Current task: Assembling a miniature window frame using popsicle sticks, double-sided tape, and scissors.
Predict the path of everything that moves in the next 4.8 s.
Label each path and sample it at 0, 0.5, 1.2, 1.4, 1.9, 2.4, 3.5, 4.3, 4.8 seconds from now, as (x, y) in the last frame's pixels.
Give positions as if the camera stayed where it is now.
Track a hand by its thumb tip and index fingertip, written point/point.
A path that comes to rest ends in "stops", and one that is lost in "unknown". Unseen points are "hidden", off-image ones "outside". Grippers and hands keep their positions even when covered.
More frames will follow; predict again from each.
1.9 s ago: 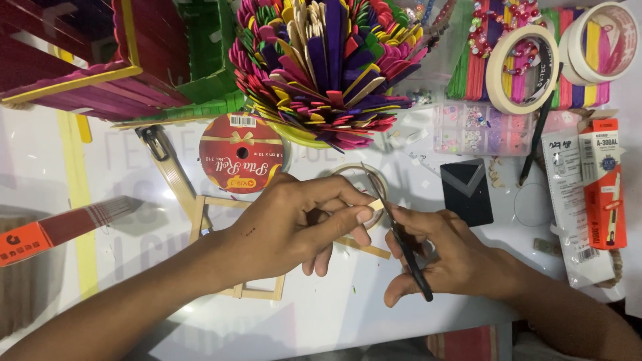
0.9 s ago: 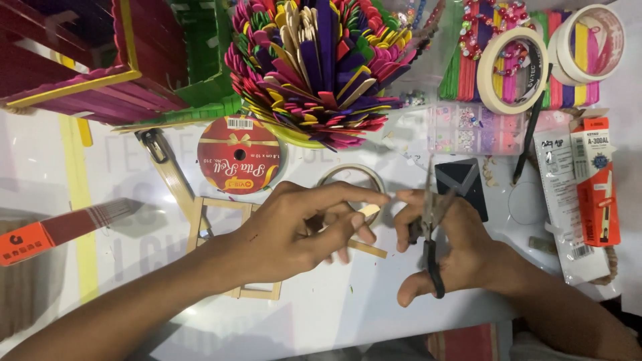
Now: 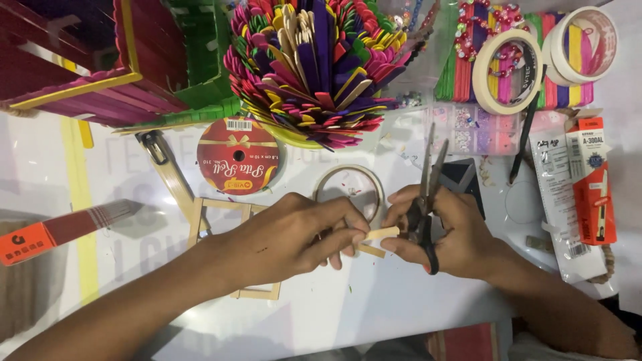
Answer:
black-handled scissors: (424, 209) (393, 222) (394, 220) (393, 218) (393, 221) (393, 221) (397, 226) (417, 221) (474, 195)
plain wooden popsicle stick: (359, 239) (334, 215) (347, 217) (348, 215) (348, 212) (347, 213) (349, 219) (347, 223) (342, 229)
left hand: (357, 238)/(362, 235) (334, 216)/(360, 201) (346, 224)/(372, 211) (350, 220)/(375, 208) (347, 217)/(374, 204) (348, 216)/(377, 201) (351, 224)/(381, 207) (349, 228)/(381, 206) (340, 235)/(368, 219)
right hand: (386, 245)/(394, 201) (384, 271)/(377, 210) (380, 289)/(384, 229) (380, 288)/(378, 220) (383, 293)/(375, 210) (385, 293)/(375, 208) (386, 300)/(399, 206) (390, 282)/(422, 191) (462, 247)/(469, 182)

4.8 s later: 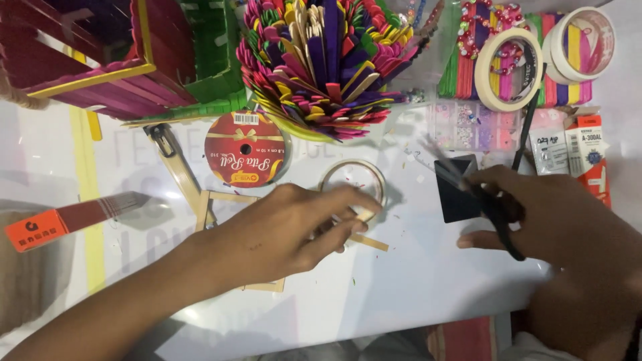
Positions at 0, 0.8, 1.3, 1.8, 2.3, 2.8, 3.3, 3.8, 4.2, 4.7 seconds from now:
black-handled scissors: (475, 193) (448, 191) (441, 186) (439, 186) (436, 186) (430, 182) (495, 220) (396, 212) (396, 215) (399, 225)
plain wooden popsicle stick: (349, 221) (354, 244) stops
plain wooden popsicle stick: hidden hidden hidden hidden hidden hidden hidden (343, 182) (343, 193) (353, 203)
left hand: (348, 228)/(374, 212) (352, 238)/(352, 218) (337, 61)/(316, 65) (342, 66)/(361, 91) (393, 57)/(373, 91) (360, 83)/(347, 73) (316, 264)/(312, 284) (343, 179)/(353, 175) (343, 196)/(361, 177) (365, 203)/(376, 195)
right hand: (464, 243)/(470, 180) (448, 240)/(453, 190) (442, 232)/(450, 188) (438, 230)/(449, 188) (433, 229)/(441, 186) (426, 233)/(430, 184) (424, 264)/(444, 214) (375, 263)/(382, 211) (374, 282)/(380, 215) (401, 307)/(384, 233)

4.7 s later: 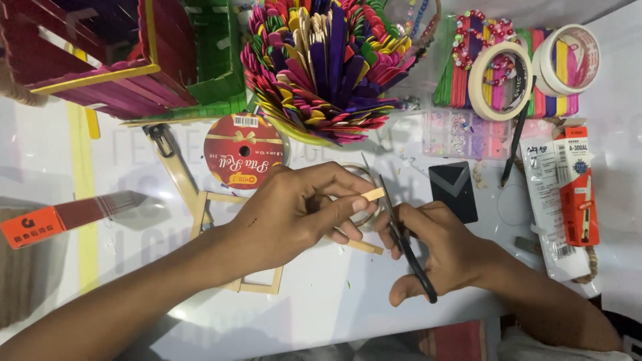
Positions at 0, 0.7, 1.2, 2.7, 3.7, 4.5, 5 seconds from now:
black-handled scissors: (395, 227) (394, 224) (398, 228) (397, 224) (398, 221) (409, 225) (503, 207)
left hand: (363, 204)/(373, 196) (362, 209)/(379, 197) (362, 216)/(381, 201) (360, 214)/(375, 202) (362, 214)/(384, 202) (362, 213)/(384, 200) (344, 202)/(369, 182)
right hand: (396, 307)/(380, 234) (385, 301)/(378, 229) (379, 300)/(379, 221) (377, 295)/(398, 202) (381, 296)/(404, 203) (381, 287)/(413, 208) (490, 254)/(482, 168)

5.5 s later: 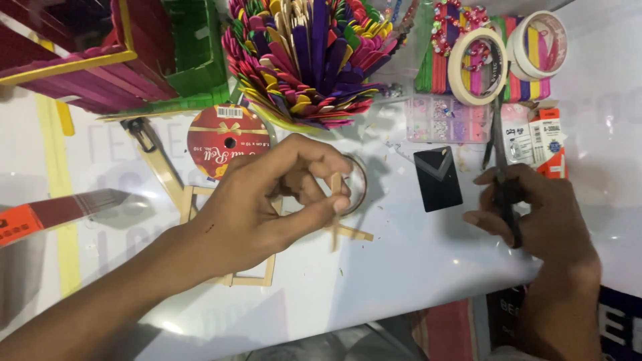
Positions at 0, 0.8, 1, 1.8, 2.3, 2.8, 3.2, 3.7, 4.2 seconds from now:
black-handled scissors: (502, 172) (403, 189) (413, 185) (391, 222) (386, 220) (381, 216) (380, 215) (382, 226) (384, 224)
plain wooden popsicle stick: (335, 209) (355, 222) (344, 208) (353, 210) (348, 203) (344, 200) (342, 201) (347, 211) (349, 212)
left hand: (344, 207)/(345, 176) (353, 235)/(351, 225) (351, 213)/(357, 218) (366, 211)/(376, 213) (359, 204)/(366, 207) (353, 201)/(357, 202) (351, 200)/(358, 201) (358, 210)/(361, 222) (357, 211)/(359, 218)
right hand: (469, 215)/(482, 185) (367, 220)/(385, 189) (378, 227)/(389, 178) (382, 297)/(372, 222) (383, 299)/(373, 230) (374, 293)/(368, 224) (371, 291)/(372, 224) (376, 303)/(373, 235) (378, 302)/(368, 227)

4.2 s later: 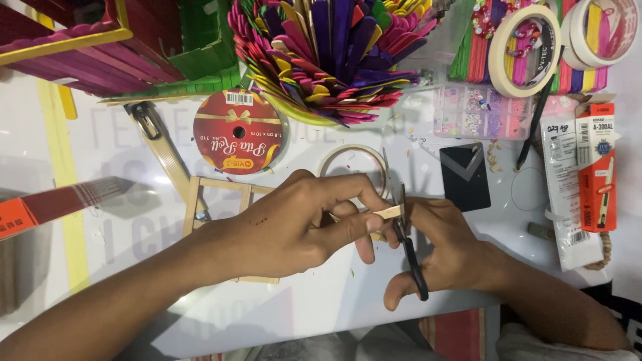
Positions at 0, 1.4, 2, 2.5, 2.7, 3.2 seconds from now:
black-handled scissors: (403, 229) (457, 212) (452, 199) (443, 208) stops
plain wooden popsicle stick: (367, 219) (364, 220) (347, 221) stops
left hand: (377, 220)/(379, 227) (369, 228)/(340, 220) (333, 223)/(328, 220) (365, 112)/(349, 117) (352, 87)/(335, 90) (301, 85)/(322, 101)
right hand: (392, 313)/(385, 231) (398, 238)/(419, 221) (403, 227)/(419, 207) (395, 238)/(414, 219) stops

